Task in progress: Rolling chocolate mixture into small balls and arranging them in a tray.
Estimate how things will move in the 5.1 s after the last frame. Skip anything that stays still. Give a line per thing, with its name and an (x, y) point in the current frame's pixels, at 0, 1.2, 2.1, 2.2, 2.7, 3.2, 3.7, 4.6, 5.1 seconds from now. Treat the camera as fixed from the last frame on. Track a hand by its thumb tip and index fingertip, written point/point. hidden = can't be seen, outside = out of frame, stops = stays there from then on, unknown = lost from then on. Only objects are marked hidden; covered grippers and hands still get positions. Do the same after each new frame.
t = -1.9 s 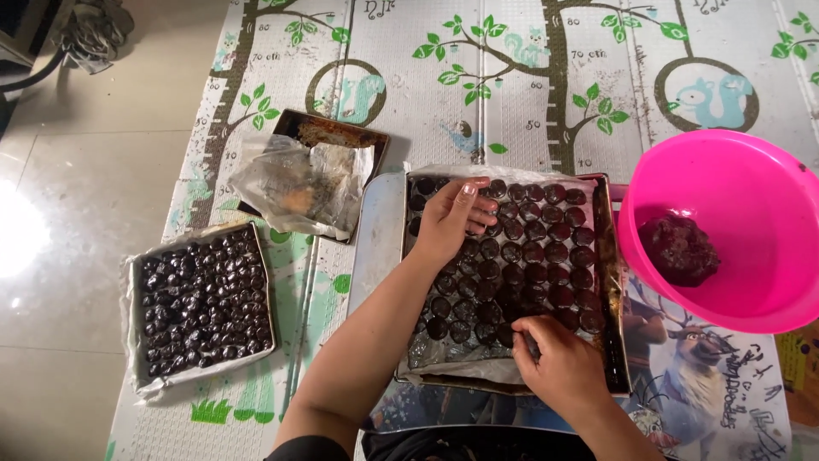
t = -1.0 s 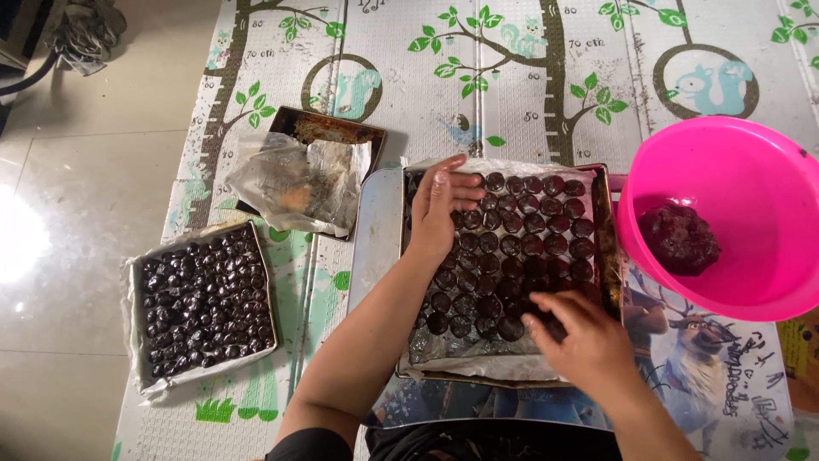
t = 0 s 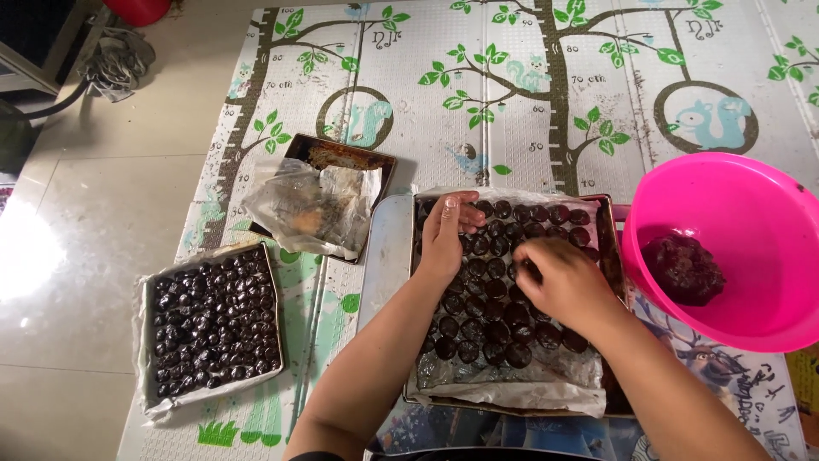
small lined tray of chocolate balls: (212, 324) (212, 324) (218, 322) (218, 322) (260, 310) (295, 254) (314, 204) (341, 191) (341, 191)
dark baking tin with crumpled parchment: (322, 199) (322, 199) (322, 199) (322, 199) (335, 180) (352, 139) (365, 100) (392, 85) (392, 85)
small chocolate dough piece: hidden hidden hidden hidden hidden hidden hidden (724, 250) (529, 165)
left hand: (449, 198)/(474, 195) (433, 194)/(450, 178) (285, 311)/(282, 308) (286, 310)/(285, 311) (334, 306)/(330, 307) (356, 265)/(355, 260) (374, 217)/(375, 210) (407, 126)/(408, 99) (532, 139)/(525, 150)
right hand: (521, 264)/(518, 258) (688, 275)/(689, 263) (699, 267)/(697, 256) (703, 268)/(674, 245) (684, 271)/(683, 258) (691, 270)/(680, 247) (679, 265)/(681, 252) (751, 225)/(760, 240) (526, 166)/(533, 131)

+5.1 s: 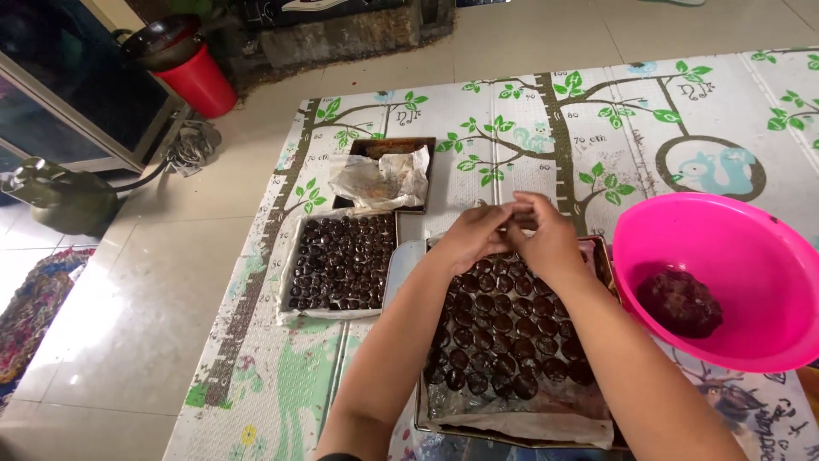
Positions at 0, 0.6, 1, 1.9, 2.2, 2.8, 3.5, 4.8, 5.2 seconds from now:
small chocolate dough piece: (514, 225) (506, 253) (501, 259) (504, 266) stops
left hand: (512, 203)/(511, 210) (496, 243)/(503, 240) (489, 240)/(504, 255) (496, 254)/(507, 264) (498, 255)/(507, 264) (498, 263)/(499, 266) (500, 259)/(505, 270) stops
right hand: (512, 226)/(515, 193) (505, 252)/(499, 238) (498, 260)/(498, 247) (496, 267)/(491, 250) (491, 271)/(489, 244) (496, 266)/(493, 252) (496, 264)/(496, 252) (492, 271)/(494, 247) (498, 267)/(505, 259)

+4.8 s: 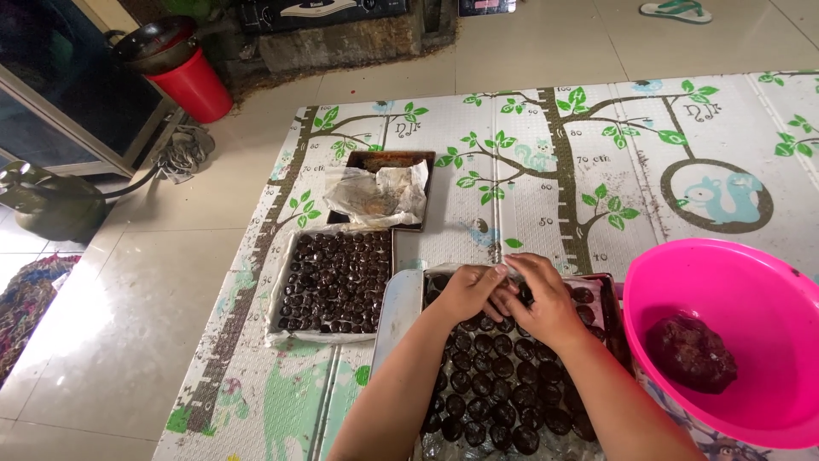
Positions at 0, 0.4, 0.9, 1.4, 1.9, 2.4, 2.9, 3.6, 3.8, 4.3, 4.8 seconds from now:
left hand: (505, 268)/(514, 289) (509, 273)/(516, 288) (512, 278)/(519, 289) (511, 277)/(514, 287) (515, 279)/(517, 285) (512, 276)/(514, 272) stops
right hand: (501, 287)/(504, 263) (507, 283)/(515, 275) (505, 287)/(501, 260) (507, 284)/(503, 264) (509, 283)/(507, 266) (514, 283)/(515, 265) (521, 277)/(518, 267) (517, 278)/(515, 263) (520, 277)/(515, 270) (518, 280)/(518, 262) (517, 285)/(519, 265)

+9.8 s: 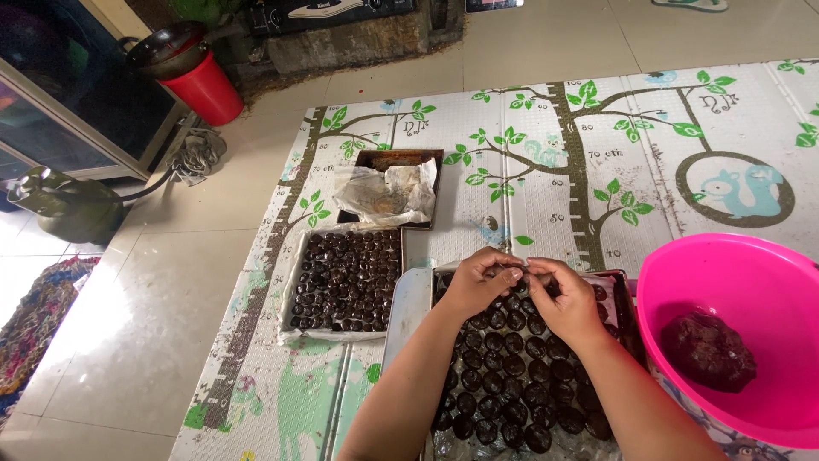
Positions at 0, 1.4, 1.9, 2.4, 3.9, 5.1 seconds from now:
right hand: (528, 278)/(529, 261) (530, 274)/(529, 272) (528, 276)/(529, 273) (525, 278)/(525, 270) (520, 281)/(520, 279) (533, 279)/(530, 271)

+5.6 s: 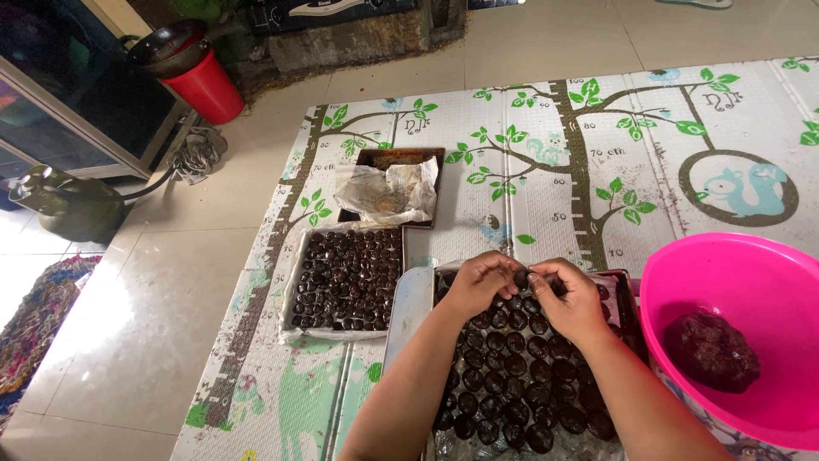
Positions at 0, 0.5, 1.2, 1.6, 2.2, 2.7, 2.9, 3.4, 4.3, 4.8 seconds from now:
left hand: (507, 272)/(516, 268) (515, 273)/(518, 266) (516, 266)/(516, 262) (511, 264)/(519, 261) (519, 272)/(519, 262) (514, 274)/(520, 262) (523, 284)/(522, 264) (520, 270)/(521, 273) (523, 267)/(530, 286) (504, 235)/(548, 244)
right hand: (535, 278)/(534, 274) (534, 276)/(533, 271) (533, 277)/(532, 272) (532, 276)/(532, 273) (535, 275)/(533, 266) (528, 275)/(528, 262) (535, 272)/(531, 266) (528, 276)/(522, 265) (519, 291)/(516, 258) (516, 284)/(512, 264)

